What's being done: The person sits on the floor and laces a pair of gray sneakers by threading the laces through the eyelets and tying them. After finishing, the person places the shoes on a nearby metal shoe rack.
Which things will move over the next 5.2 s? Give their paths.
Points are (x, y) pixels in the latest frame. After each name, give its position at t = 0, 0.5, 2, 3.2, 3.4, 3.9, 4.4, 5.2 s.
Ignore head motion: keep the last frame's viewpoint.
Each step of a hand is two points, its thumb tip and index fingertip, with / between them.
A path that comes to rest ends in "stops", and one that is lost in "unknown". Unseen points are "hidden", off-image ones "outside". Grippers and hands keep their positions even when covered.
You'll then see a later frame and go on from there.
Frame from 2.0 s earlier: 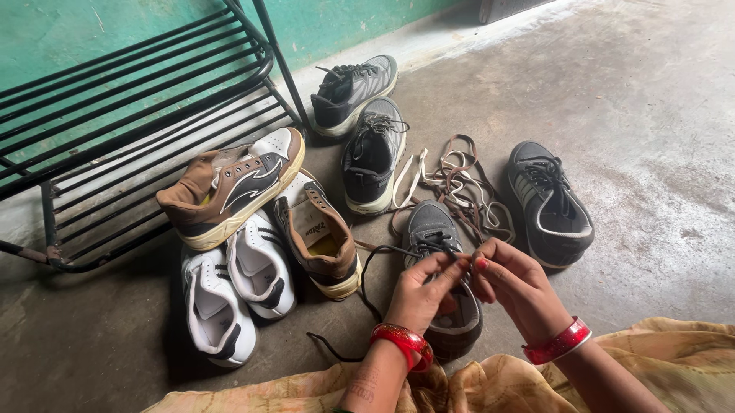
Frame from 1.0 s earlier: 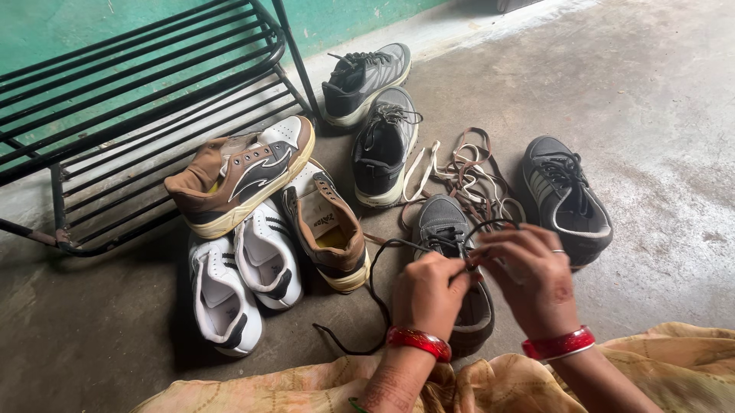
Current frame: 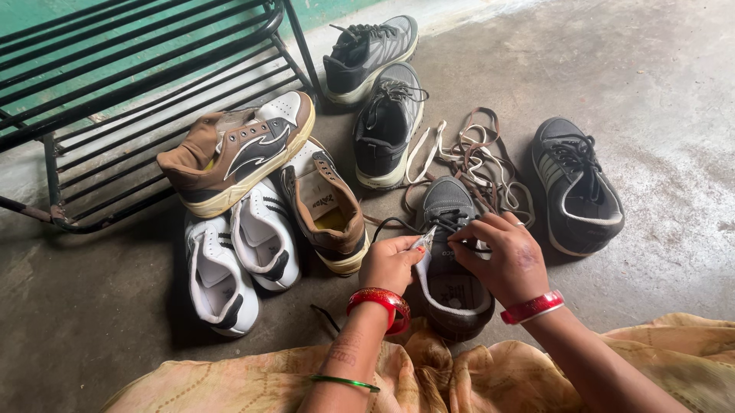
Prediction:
left hand: (422, 249)/(425, 240) (429, 249)/(431, 239) (311, 185)/(317, 186) (418, 236)/(409, 242) (427, 208)/(433, 199) (408, 197)/(416, 209) (405, 210)/(381, 177) (444, 237)/(449, 226)
right hand: (456, 248)/(457, 239) (451, 250)/(453, 240) (461, 256)/(482, 206) (458, 256)/(488, 240) (453, 258)/(483, 219) (477, 236)/(474, 228) (496, 225)/(500, 216) (478, 244)/(480, 220)

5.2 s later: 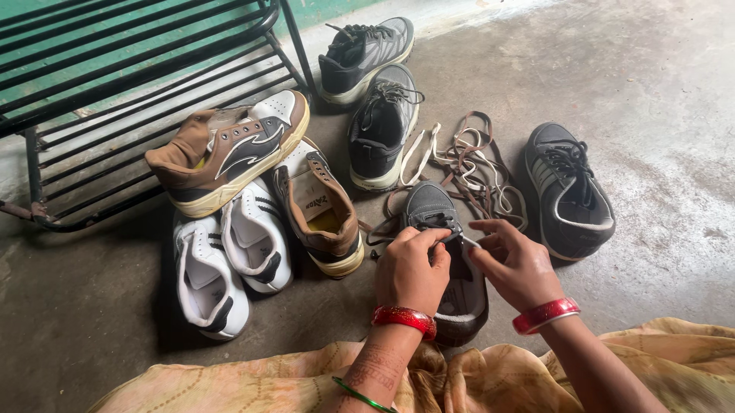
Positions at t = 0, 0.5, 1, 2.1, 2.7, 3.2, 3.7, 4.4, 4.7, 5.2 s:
black shoelace: (434, 224) (439, 221) (439, 223) (437, 223) (441, 224) (443, 227) (436, 225) (439, 226) (438, 226) (455, 229)
left hand: (442, 243)/(446, 233) (442, 243)/(450, 233) (439, 246)/(449, 238) (445, 247)/(444, 240) (441, 254)/(436, 219) (440, 250)/(388, 195) (440, 249)/(378, 207) (435, 243)/(411, 231) (436, 246)/(414, 233) (441, 245)/(426, 229)
right hand: (475, 251)/(477, 227) (483, 244)/(471, 237) (480, 243)/(467, 236) (471, 245)/(466, 236) (462, 244)/(463, 234) (601, 205)/(615, 202) (466, 250)/(463, 239) (519, 218)/(530, 206) (472, 240)/(471, 218) (527, 214)/(523, 200)

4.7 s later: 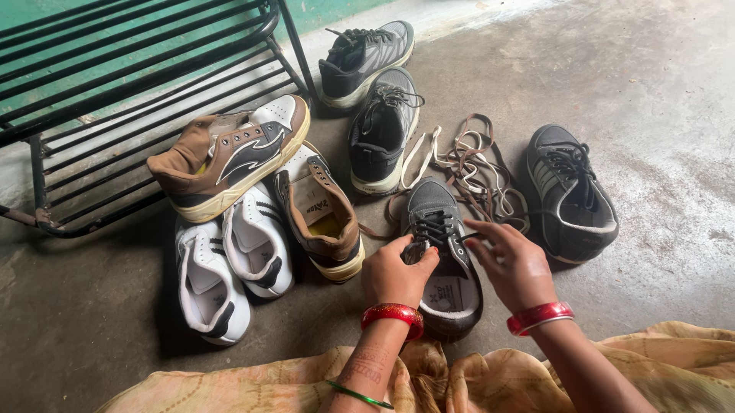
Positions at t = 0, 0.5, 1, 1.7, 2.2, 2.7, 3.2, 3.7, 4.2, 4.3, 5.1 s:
gray sneaker with white stripes: (442, 259) (455, 262) (457, 267) (458, 266) (454, 263) (455, 262) (454, 263) (457, 262) stops
black shoelace: (438, 228) (456, 232) stops
left hand: (436, 249)/(413, 236) (441, 248)/(426, 232) (451, 236)/(451, 225) (443, 230)/(449, 223) (439, 266)/(429, 251) (435, 262)/(430, 251) (425, 246)/(424, 249) (381, 221)/(392, 229) (425, 236)/(426, 247) (405, 218)/(415, 223) (398, 267)/(391, 271)
right hand: (472, 243)/(471, 221) (528, 216)/(524, 202) (478, 245)/(471, 241) (462, 250)/(456, 223) (459, 257)/(461, 243) (449, 261)/(453, 249) (452, 265)/(460, 231) (467, 256)/(512, 211) (464, 257)/(506, 215) (464, 257)/(506, 215) (470, 259)/(504, 219)

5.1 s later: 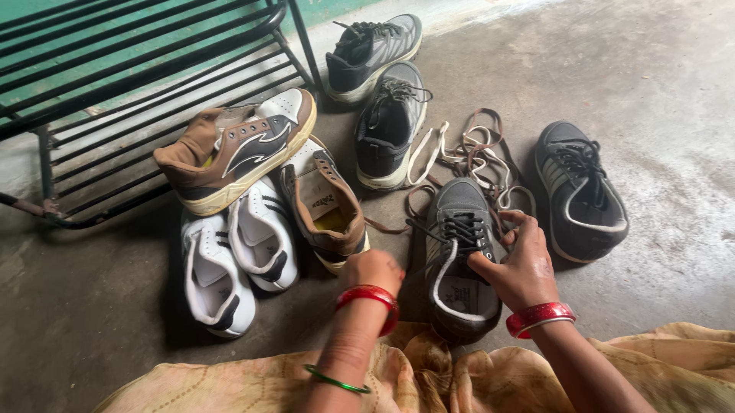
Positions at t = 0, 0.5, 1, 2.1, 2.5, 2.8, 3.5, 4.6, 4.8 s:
black shoelace: (458, 231) (456, 232) (447, 227) (451, 226) (473, 219) (464, 227) (457, 228) (454, 229) (451, 227)
left hand: (399, 266)/(392, 270) (431, 221)/(437, 237) (383, 202)/(399, 217) (387, 210)/(393, 215) (460, 237)/(470, 211) (459, 237)/(450, 224) (442, 230)/(440, 222) (465, 256)/(462, 257) (465, 255)/(460, 256)
right hand: (472, 259)/(507, 219) (472, 257)/(465, 204) (493, 231)/(487, 215) (504, 227)/(492, 204) (475, 254)/(480, 237) (476, 253)/(482, 242) (478, 250)/(500, 248) (493, 257)/(483, 245) (492, 258)/(483, 246)

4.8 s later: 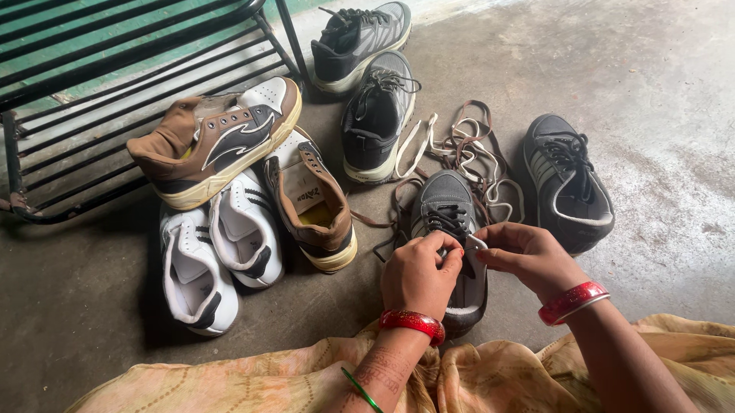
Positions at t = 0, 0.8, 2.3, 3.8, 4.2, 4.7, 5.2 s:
black shoelace: (446, 221) (443, 222) (449, 228) (457, 234) (455, 236) (452, 232) (461, 234)
left hand: (459, 249)/(455, 250) (458, 250)/(452, 246) (430, 256)/(410, 247) (447, 226)/(436, 228) (474, 272)/(461, 215) (451, 249)/(442, 242) (448, 239)/(448, 233)
right hand: (487, 252)/(477, 239) (479, 252)/(478, 244) (516, 251)/(514, 230) (475, 260)/(464, 231) (476, 253)/(469, 240) (467, 268)/(465, 236) (484, 247)/(475, 247)

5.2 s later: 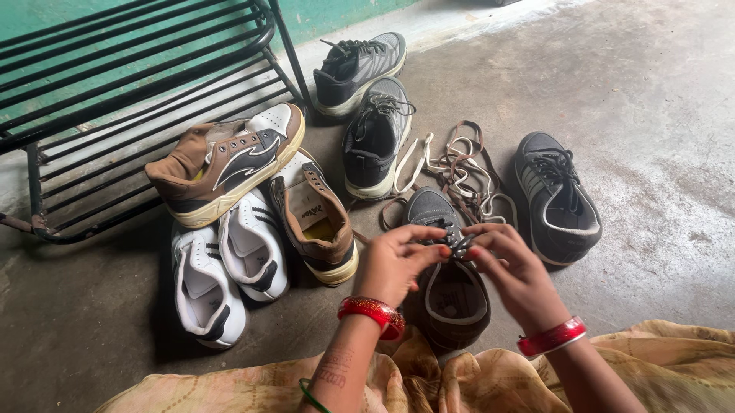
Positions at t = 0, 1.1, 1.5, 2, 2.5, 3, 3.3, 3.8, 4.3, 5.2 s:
gray sneaker with white stripes: (447, 270) (443, 267) (445, 267) (445, 266) (454, 285) (453, 283) (454, 284) (452, 283) (451, 282) (436, 270)
black shoelace: (451, 240) (436, 248) (440, 244) (450, 238) (462, 247) (459, 249) (460, 252) (466, 263) (448, 266) (438, 254)
left hand: (439, 245)/(439, 240) (413, 264)/(412, 259) (415, 240)/(416, 253) (439, 239)/(454, 235) (456, 252)/(463, 247) (457, 255)/(450, 246) (465, 263)/(448, 259) (456, 263)/(446, 256) (434, 247)/(430, 257) (394, 231)/(393, 239)
right hand: (473, 252)/(466, 252) (474, 268)/(474, 257) (499, 235)/(473, 241) (486, 243)/(470, 234) (481, 250)/(469, 235) (472, 258)/(467, 247) (473, 247)/(464, 249) (476, 256)/(476, 241) (459, 277)/(444, 259) (494, 255)/(483, 259)

